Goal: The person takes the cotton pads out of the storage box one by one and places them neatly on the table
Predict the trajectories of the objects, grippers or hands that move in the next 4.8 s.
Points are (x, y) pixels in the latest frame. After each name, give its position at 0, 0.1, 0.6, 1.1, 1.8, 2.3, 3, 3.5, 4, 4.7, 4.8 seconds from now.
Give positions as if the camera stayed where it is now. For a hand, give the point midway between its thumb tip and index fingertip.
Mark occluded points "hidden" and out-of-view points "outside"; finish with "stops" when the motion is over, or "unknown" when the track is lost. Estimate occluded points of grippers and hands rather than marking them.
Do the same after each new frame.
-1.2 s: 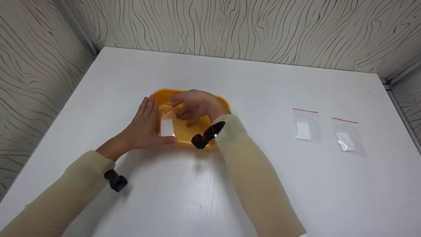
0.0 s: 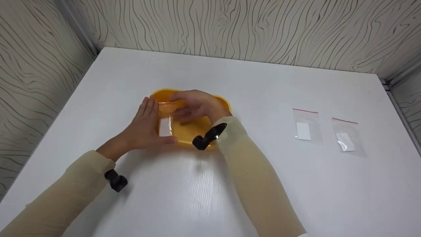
clear zip bag with white cotton pad: (166, 121) (166, 121) (167, 121) (172, 118) (174, 119) (176, 118) (178, 117) (181, 115) (186, 108) (208, 99) hidden
right hand: (175, 105) (175, 106) (173, 113) (175, 112) (182, 118) (184, 117) (185, 114) (188, 112) (194, 104) (217, 97) unknown

